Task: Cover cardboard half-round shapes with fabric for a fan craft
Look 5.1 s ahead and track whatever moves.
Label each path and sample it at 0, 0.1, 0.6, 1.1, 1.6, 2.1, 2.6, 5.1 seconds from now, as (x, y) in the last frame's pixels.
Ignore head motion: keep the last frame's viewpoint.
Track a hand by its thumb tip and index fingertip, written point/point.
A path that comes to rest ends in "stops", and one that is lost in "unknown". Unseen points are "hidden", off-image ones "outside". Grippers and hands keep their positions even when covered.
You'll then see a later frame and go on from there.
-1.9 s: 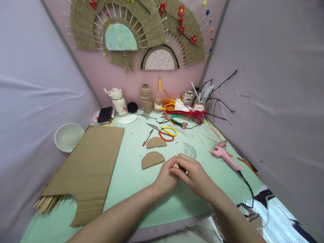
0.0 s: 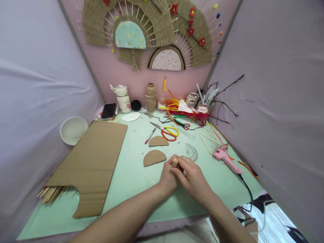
bundle of wooden sticks: (175, 163) (175, 163) (174, 158) (174, 159) (180, 168) (182, 174) (174, 167) (179, 164)
left hand: (185, 163)/(177, 167) (186, 164)/(178, 167) (182, 160)/(177, 164) (183, 159)/(178, 164) (185, 162)/(187, 164) (189, 167)/(188, 172) (186, 165)/(183, 173) (186, 163)/(184, 169)
right hand: (173, 166)/(173, 171) (175, 166)/(175, 171) (174, 161)/(173, 166) (173, 164)/(172, 167) (185, 162)/(182, 164) (188, 168)/(184, 170) (182, 165)/(180, 168) (175, 165)/(179, 173)

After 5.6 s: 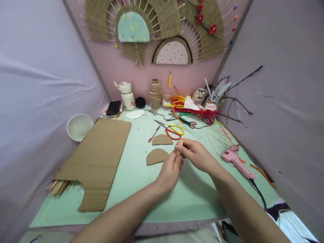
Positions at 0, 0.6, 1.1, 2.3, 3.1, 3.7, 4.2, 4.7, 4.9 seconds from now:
bundle of wooden sticks: (179, 148) (172, 142) (171, 149) (169, 145) (171, 146) (172, 147) stops
left hand: (183, 153)/(184, 159) (176, 141)/(176, 151) (174, 144)/(176, 150) (175, 142)/(175, 146) (175, 143)/(175, 148) (177, 143)/(176, 148) stops
right hand: (176, 145)/(181, 153) (172, 137)/(175, 144) (171, 136)/(175, 145) (171, 138)/(173, 142) (173, 143)/(176, 144) (173, 141)/(174, 144) (175, 147)/(177, 145) (171, 141)/(174, 144) (171, 142)/(174, 145)

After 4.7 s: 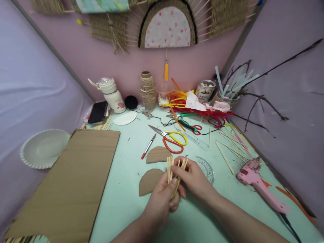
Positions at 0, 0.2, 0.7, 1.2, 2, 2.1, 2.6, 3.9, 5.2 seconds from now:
bundle of wooden sticks: (174, 177) (174, 177) (176, 177) (176, 177) (177, 180) (177, 180) (180, 182) (184, 208) (121, 171)
left hand: (180, 175)/(180, 171) (180, 175)/(179, 172) (180, 175)/(180, 177) (179, 174)/(180, 174) (175, 171)/(179, 177) (175, 172)/(179, 179) (185, 187)/(188, 193) (197, 208)/(201, 202) (128, 168)/(133, 172)
right hand: (171, 166)/(175, 168) (171, 166)/(175, 169) (176, 172)/(179, 171) (171, 166)/(174, 168) (170, 166)/(174, 171) (170, 166)/(175, 172) (172, 190)/(170, 190) (182, 213)/(171, 198) (125, 161)/(134, 169)

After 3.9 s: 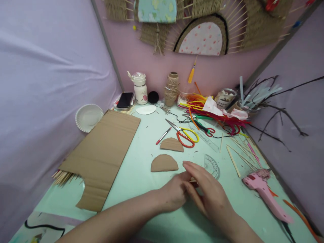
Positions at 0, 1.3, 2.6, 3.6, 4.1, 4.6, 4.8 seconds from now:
bundle of wooden sticks: (192, 180) (146, 145) (141, 153) (144, 140) (142, 147) stops
single wooden stick: hidden hidden (155, 140) (169, 142) (182, 163) (176, 160) (175, 159)
cardboard half-round: (164, 163) (164, 163) (164, 163) (164, 163) (168, 164) (176, 179) (176, 181)
left hand: (203, 184)/(207, 182) (150, 142)/(152, 148) (144, 143)/(145, 143) (143, 142)/(144, 141) (163, 160)/(166, 152) (173, 185)/(173, 165) (173, 187)/(175, 172)
right hand: (190, 184)/(184, 167) (148, 137)/(153, 145) (154, 127)/(156, 128) (165, 131)/(164, 121) (176, 151)/(170, 152) (172, 150)/(171, 146) (174, 151)/(172, 145)

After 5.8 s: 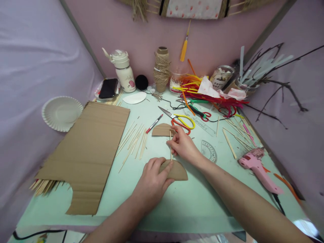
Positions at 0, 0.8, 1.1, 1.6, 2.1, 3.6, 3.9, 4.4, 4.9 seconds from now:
single wooden stick: (171, 146) (171, 147) (172, 152) (171, 153) (173, 152) (170, 148) (177, 151) (191, 157) (160, 139)
cardboard half-round: (174, 171) (173, 170) (174, 178) (172, 180) (173, 179) (175, 177) (176, 175) (176, 181) (172, 179)
pink hot glue gun: (258, 169) (258, 169) (258, 169) (258, 169) (258, 169) (266, 162) (205, 182) (203, 184) (221, 190)
left hand: (171, 176)/(174, 163) (170, 176)/(171, 161) (171, 183)/(176, 167) (168, 167)/(174, 165) (174, 154)/(174, 158) (170, 149)/(176, 150) (190, 177)/(192, 168) (199, 206)/(197, 174) (160, 145)/(169, 135)
right hand: (169, 142)/(169, 128) (179, 172)/(177, 159) (176, 185)/(172, 167) (179, 189)/(171, 166) (178, 190)/(172, 166) (263, 165)/(253, 176) (204, 192)/(210, 204) (201, 195)/(196, 196) (213, 200)/(202, 186)

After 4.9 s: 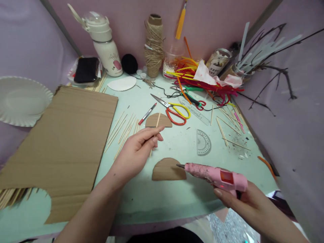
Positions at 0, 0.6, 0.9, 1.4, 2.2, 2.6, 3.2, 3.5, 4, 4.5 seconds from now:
bundle of wooden sticks: (125, 128) (125, 128) (125, 128) (125, 128) (123, 122) (122, 101) (131, 75) (131, 77) (141, 82) (141, 82)
single wooden stick: (156, 132) (163, 153) (161, 151) (146, 123) hidden hidden hidden hidden hidden hidden
pink hot glue gun: (219, 178) (205, 176) (209, 173) (243, 143) (240, 147) stops
pale pink fabric piece: (204, 73) (204, 73) (204, 73) (204, 73) (204, 73) (204, 73) (204, 73) (204, 73) (204, 65) (197, 43)
left hand: (157, 137)/(165, 127) (166, 157)/(163, 156) (163, 155)/(161, 154) (136, 134)/(142, 133) (116, 132)/(118, 128) (129, 108)/(122, 104) (136, 86)/(130, 81) (152, 80)/(146, 73) (245, 64)/(242, 57) outside
right hand: (212, 189)/(200, 176) (200, 184)/(189, 172) (201, 180)/(189, 163) (242, 148)/(248, 144) (192, 143)/(191, 126) (189, 144)/(186, 132) (189, 142)/(182, 134) (190, 141)/(184, 132) (187, 141)/(182, 136) (190, 140)/(184, 137)

